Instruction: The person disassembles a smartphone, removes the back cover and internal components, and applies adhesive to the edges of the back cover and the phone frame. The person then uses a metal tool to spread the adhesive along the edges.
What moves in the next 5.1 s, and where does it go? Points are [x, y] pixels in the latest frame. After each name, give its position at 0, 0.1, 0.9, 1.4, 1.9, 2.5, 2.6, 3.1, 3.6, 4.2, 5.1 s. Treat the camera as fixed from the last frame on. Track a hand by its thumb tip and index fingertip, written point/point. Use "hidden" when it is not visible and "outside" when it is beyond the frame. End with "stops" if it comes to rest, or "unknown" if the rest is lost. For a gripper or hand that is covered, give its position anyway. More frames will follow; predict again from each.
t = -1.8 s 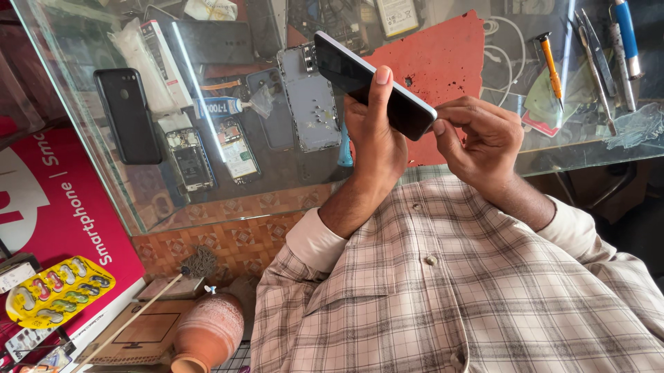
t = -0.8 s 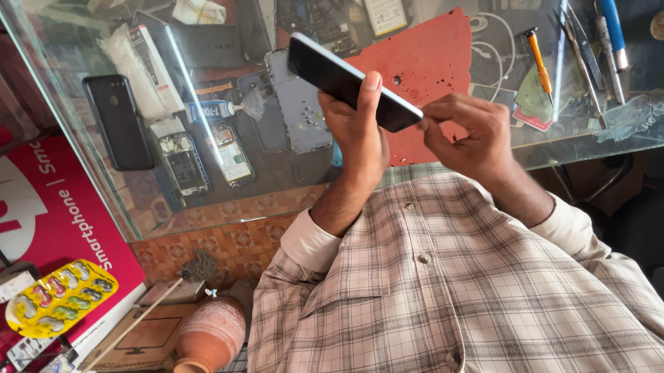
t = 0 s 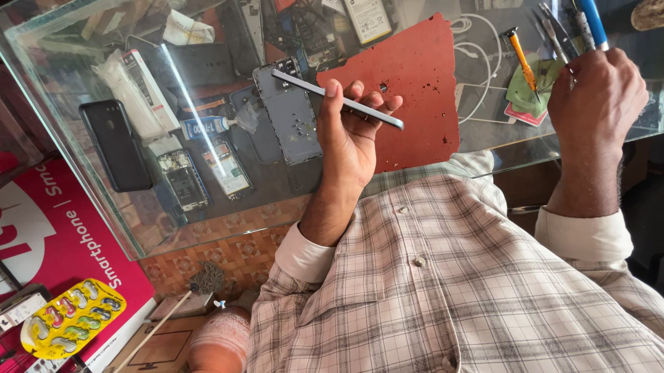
smartphone body with black screen: [338, 99] [338, 101] [342, 104] [350, 105] [356, 107] [333, 109] [323, 111] [245, 112] [208, 121] [351, 104] [367, 99]
light blue phone housing frame: [338, 97] [338, 99] [342, 102] [350, 102] [356, 104] [333, 106] [323, 106] [246, 101] [209, 111] [351, 102] [369, 90]
metal pry tool: [557, 47] [553, 50] [490, 95] [495, 128] [495, 153] [462, 202] [465, 156] [351, 154] [311, 109] [489, 72] [472, 79]
small black SIM tray: hidden hidden hidden hidden hidden hidden hidden [318, 125] [301, 121] stops
left hand: [331, 84]/[352, 97] [325, 85]/[343, 96] [316, 83]/[344, 110] [326, 84]/[350, 112] [334, 84]/[360, 104] [327, 99]/[332, 104] [319, 93]/[322, 100] [245, 93]/[244, 98] [196, 103]/[217, 101] [332, 84]/[351, 103] [362, 77]/[382, 92]
right hand: [578, 86]/[579, 83] [576, 87]/[575, 87] [472, 100]/[470, 100] [444, 119]/[451, 115] [429, 128]/[443, 125] [433, 128]/[428, 131] [431, 119]/[419, 111] [337, 128]/[344, 122] [325, 128]/[333, 124] [505, 80]/[502, 74] [429, 125]/[411, 102]

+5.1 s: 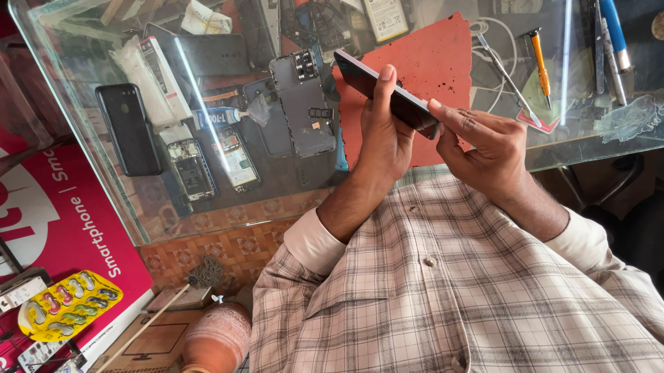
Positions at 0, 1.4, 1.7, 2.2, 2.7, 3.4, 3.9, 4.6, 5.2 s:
smartphone body with black screen: [387, 95] [388, 86] [405, 101] [418, 101] [426, 111] [440, 136] [446, 147] [409, 94] [399, 100]
light blue phone housing frame: [390, 86] [404, 82] [429, 96] [437, 85] [436, 88] [441, 118] [447, 131] [412, 81] [413, 90]
left hand: [384, 72]/[402, 90] [420, 89]/[391, 83] [420, 112]/[402, 83] [439, 134]/[400, 95] [439, 144]/[406, 96] [430, 153]/[423, 113] [418, 160]/[430, 123] [401, 110]/[349, 60] [427, 126]/[362, 58]
right hand: [449, 125]/[433, 100] [439, 139]/[434, 118] [440, 122]/[436, 93] [447, 115]/[456, 58] [472, 102]/[470, 95] [476, 130]/[465, 105] [479, 137]/[467, 117] [473, 130]/[466, 115] [444, 138]/[432, 114]

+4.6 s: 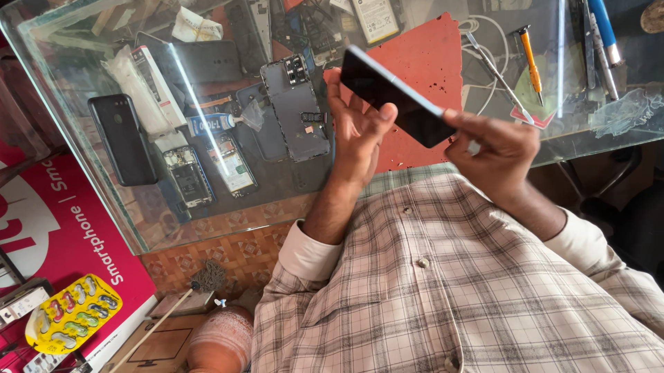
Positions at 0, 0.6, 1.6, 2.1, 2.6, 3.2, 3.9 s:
smartphone body with black screen: [397, 97] [387, 104] [398, 110] [400, 113] [410, 116] [378, 125] [392, 101]
light blue phone housing frame: [399, 84] [401, 93] [408, 94] [411, 98] [412, 99] [378, 125] [390, 101]
motherboard cover plate with black flap: hidden hidden hidden hidden hidden [368, 84] [375, 71]
white phone battery with green tab: hidden hidden hidden hidden hidden [384, 135] [404, 115]
left hand: [390, 113]/[338, 66] [416, 128]/[349, 64] [439, 141]/[371, 74] [441, 147]/[378, 81] [438, 147]/[391, 86] [364, 146]/[365, 60] [387, 100]/[372, 77]
right hand: [462, 130]/[454, 117] [433, 139]/[421, 116] [437, 136]/[435, 91] [433, 128]/[428, 111] [440, 118]/[427, 91] [419, 122]/[424, 83] [391, 156]/[435, 93]

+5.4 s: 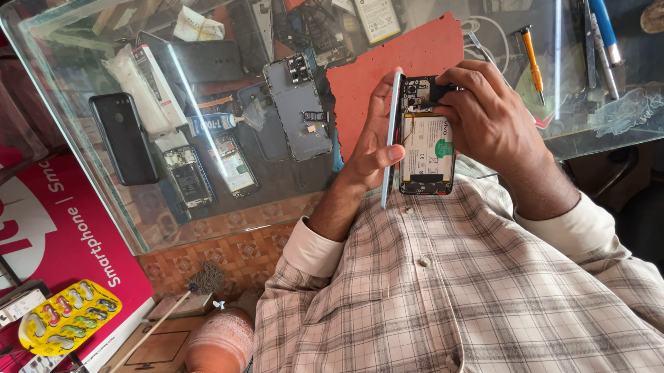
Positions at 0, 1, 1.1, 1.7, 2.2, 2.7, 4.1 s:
smartphone body with black screen: [427, 135] [433, 141] [432, 141] [421, 126] [422, 130] [410, 119] [413, 103]
light blue phone housing frame: [391, 138] [400, 142] [397, 142] [381, 134] [399, 139] [368, 129] [302, 111]
motherboard cover plate with black flap: [425, 93] [460, 54] [485, 31] [453, 61] stops
white phone battery with green tab: [427, 147] [430, 153] [429, 152] [422, 139] [420, 147] [413, 129] [415, 116]
left hand: [400, 149]/[396, 70] [410, 161]/[410, 70] [405, 160]/[404, 73] [383, 150]/[394, 80] [409, 160]/[406, 79] [371, 143]/[383, 74] [269, 82]/[255, 72]
right hand: [437, 109]/[447, 100] [500, 29]/[499, 36] [528, 16]/[525, 26] [429, 112]/[433, 101] [423, 114]/[422, 110] [444, 74]/[459, 56] [439, 103]/[434, 90]

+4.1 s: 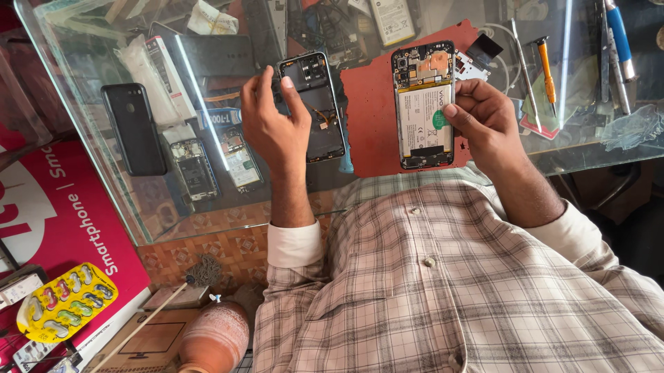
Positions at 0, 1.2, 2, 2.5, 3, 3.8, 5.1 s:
smartphone body with black screen: [424, 106] [426, 112] [401, 99] [407, 102] [402, 100] [427, 128] [430, 105]
white phone battery with green tab: [425, 119] [422, 129] [406, 110] [412, 111] [408, 108] [435, 124] [433, 101]
left hand: [283, 78]/[270, 67] [420, 135]/[422, 104] [384, 118]/[392, 92] [393, 119]/[404, 96] [408, 120]/[401, 95] [409, 120]/[413, 109] [413, 111]/[410, 106]
right hand: [450, 107]/[446, 94] [443, 102]/[449, 91] [426, 123]/[439, 97] [431, 108]/[442, 106] [438, 108]/[449, 101] [469, 79]/[469, 79] [430, 110]/[433, 124]

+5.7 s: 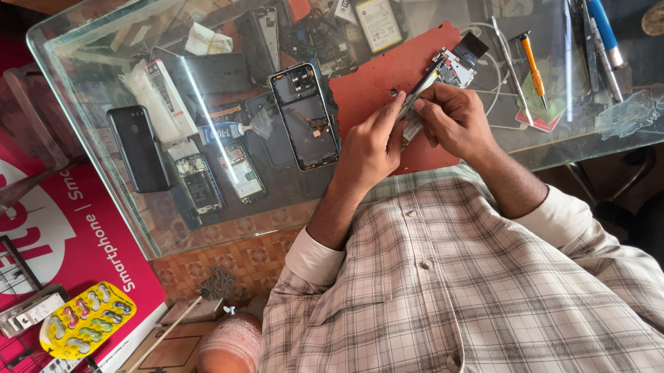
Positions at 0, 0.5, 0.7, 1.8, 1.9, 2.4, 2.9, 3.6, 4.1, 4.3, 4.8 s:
smartphone body with black screen: [417, 106] [416, 107] [415, 112] [371, 120] [312, 129] [251, 158] [333, 145] [312, 177] [292, 191] [292, 189] [301, 189]
motherboard cover plate with black flap: [455, 68] [455, 68] [455, 68] [455, 68] [455, 68] [455, 68] [455, 68] [418, 82] [303, 104] [307, 115] [315, 110]
white phone battery with green tab: [415, 112] [417, 107] [414, 114] [484, 103] [471, 98] [306, 127] [298, 131] stops
left hand: [402, 123]/[403, 89] [402, 109]/[407, 113] [397, 104]/[401, 113] [328, 122]/[343, 126] [280, 138]/[294, 139] [227, 172]/[236, 165] [290, 163]/[305, 136] [274, 158]/[275, 152] [256, 165]/[259, 166] [257, 162]/[260, 162] [273, 158]/[275, 157]
right hand: [419, 102]/[415, 110] [413, 98]/[414, 121] [407, 94]/[416, 120] [489, 94]/[497, 83] [465, 104]/[477, 92] [343, 160]/[316, 146] [415, 94]/[429, 47] [415, 90]/[428, 65] [307, 123]/[302, 78] [321, 124]/[316, 90] [316, 115]/[325, 91]

